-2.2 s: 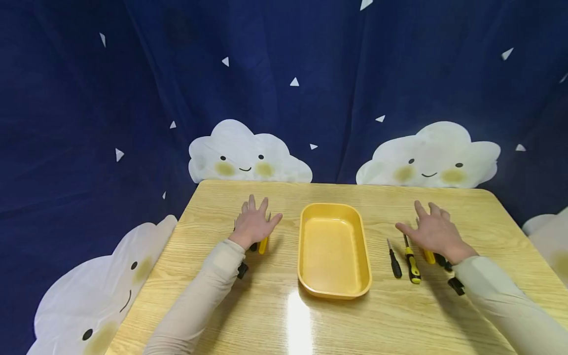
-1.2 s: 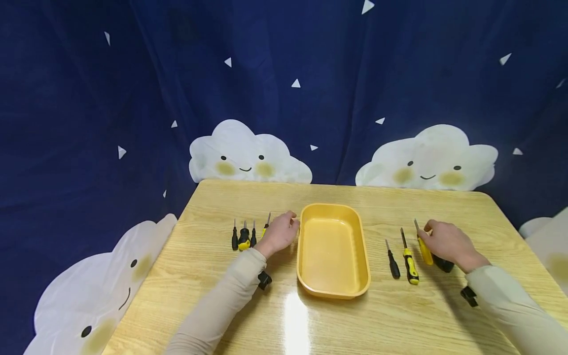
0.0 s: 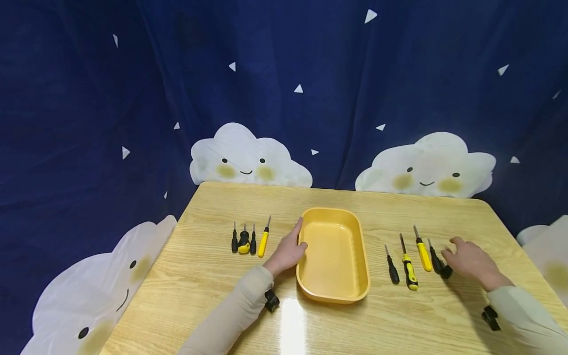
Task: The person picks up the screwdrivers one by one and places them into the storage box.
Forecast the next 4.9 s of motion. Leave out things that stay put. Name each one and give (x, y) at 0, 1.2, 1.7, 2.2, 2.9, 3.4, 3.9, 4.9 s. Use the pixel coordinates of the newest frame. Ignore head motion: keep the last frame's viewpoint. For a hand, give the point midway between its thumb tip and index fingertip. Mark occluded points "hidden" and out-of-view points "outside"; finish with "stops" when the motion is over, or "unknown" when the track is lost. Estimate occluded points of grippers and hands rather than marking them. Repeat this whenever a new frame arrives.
small black screwdriver: (446, 271) hidden hidden (453, 270) (441, 263) (431, 258) (416, 251) (380, 235)

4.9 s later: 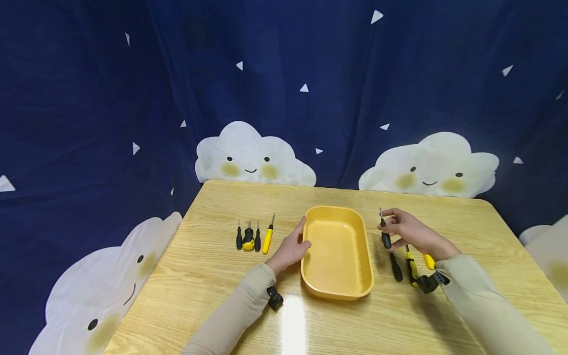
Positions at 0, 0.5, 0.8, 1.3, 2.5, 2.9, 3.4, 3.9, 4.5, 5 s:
small black screwdriver: (384, 233) (371, 232) (362, 231) (348, 227) (330, 232) (325, 235) (321, 240) (321, 244) (311, 245) (311, 245)
right hand: (382, 219) (369, 219) (359, 219) (346, 215) (330, 221) (324, 225) (321, 231) (321, 235) (322, 236) (323, 229)

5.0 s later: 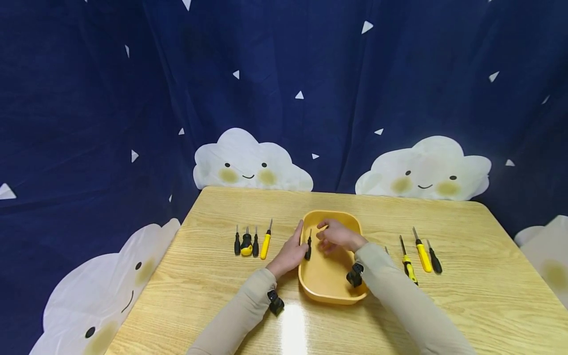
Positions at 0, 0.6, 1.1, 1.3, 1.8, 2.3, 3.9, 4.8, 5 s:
right hand: (320, 233) (327, 217) (357, 211) (372, 213) (401, 224) (430, 241) (432, 249) stops

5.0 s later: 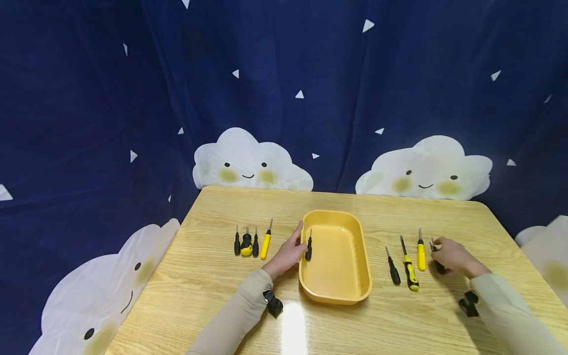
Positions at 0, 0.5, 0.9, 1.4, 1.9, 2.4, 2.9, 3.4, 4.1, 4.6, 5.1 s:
small black screwdriver: (438, 261) (433, 254) (427, 251) (421, 248) (411, 244) (401, 241) (390, 241) (381, 238) (365, 233) (357, 230) (347, 227)
right hand: (436, 248) (432, 243) (425, 239) (417, 236) (408, 232) (397, 230) (387, 230) (378, 227) (362, 223) (354, 221) (345, 219)

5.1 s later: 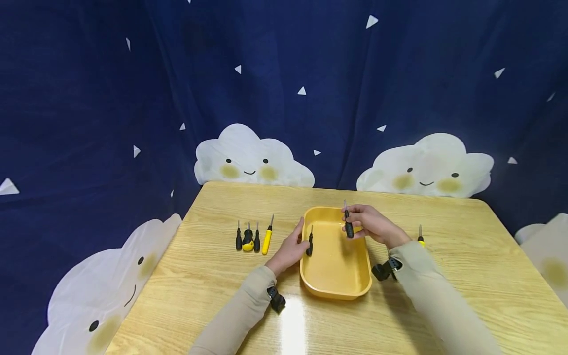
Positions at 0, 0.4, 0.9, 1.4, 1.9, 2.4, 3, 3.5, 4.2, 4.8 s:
small black screwdriver: (348, 224) (343, 224) (337, 226) (331, 229) (328, 235) (326, 239) (325, 243) (315, 244) stops
right hand: (346, 216) (341, 216) (336, 219) (330, 223) (326, 229) (325, 232) (326, 236) (326, 236) (323, 224) (336, 214)

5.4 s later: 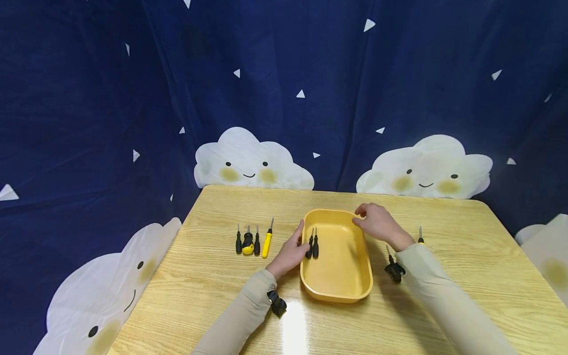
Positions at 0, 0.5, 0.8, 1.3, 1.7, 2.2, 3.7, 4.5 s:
yellow-handled screwdriver: (421, 237) (421, 237) (421, 237) (421, 237) (421, 237) (421, 251) hidden (416, 239)
right hand: (357, 216) (379, 220) (392, 224) (411, 229) (421, 239) (424, 247) unknown

